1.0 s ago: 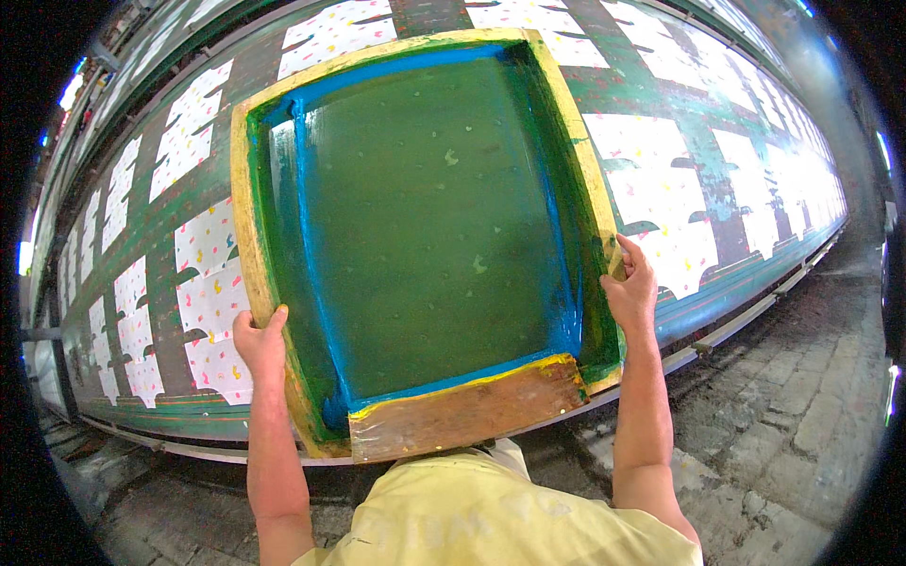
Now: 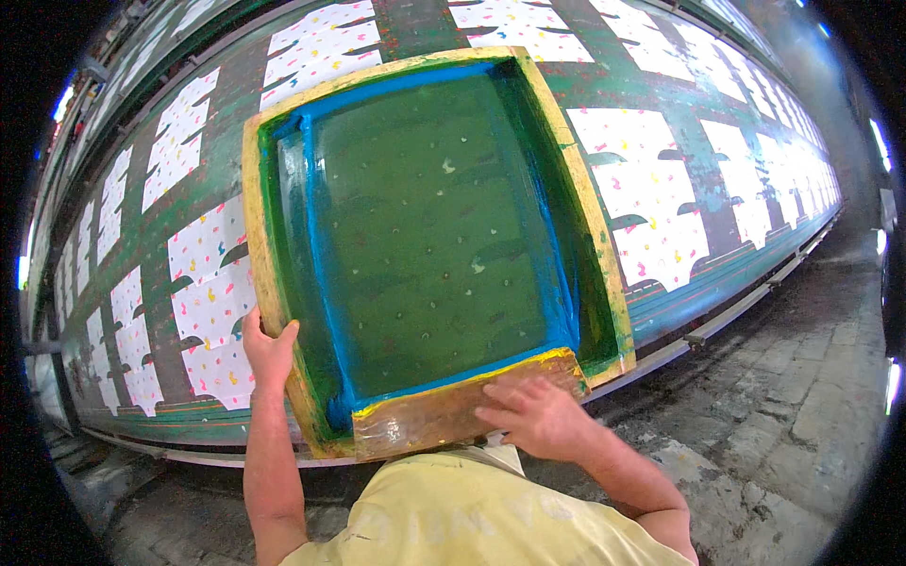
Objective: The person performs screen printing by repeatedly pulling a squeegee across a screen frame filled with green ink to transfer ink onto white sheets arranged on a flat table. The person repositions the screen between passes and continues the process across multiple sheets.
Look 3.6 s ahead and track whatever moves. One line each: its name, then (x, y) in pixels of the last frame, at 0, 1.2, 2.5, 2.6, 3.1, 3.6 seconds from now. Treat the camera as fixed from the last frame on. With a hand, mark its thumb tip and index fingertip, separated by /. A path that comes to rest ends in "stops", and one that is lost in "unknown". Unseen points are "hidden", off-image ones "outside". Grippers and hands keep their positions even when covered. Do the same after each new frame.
wooden screen printing frame with green mesh: (429, 243) (415, 252) (412, 237) (412, 241) (426, 251) (432, 235)
wooden squeegee: (467, 406) (448, 321) (407, 117) (412, 146) (465, 336) (468, 391)
left hand: (291, 324)/(267, 304) (302, 307)/(268, 289) (289, 324)/(264, 308) (288, 320)/(266, 305) (291, 301)/(270, 289) (284, 298)/(271, 299)
right hand: (505, 441)/(483, 410) (471, 332)/(436, 314) (414, 119)/(399, 115) (419, 150)/(404, 145) (472, 342)/(450, 331) (455, 424)/(450, 386)

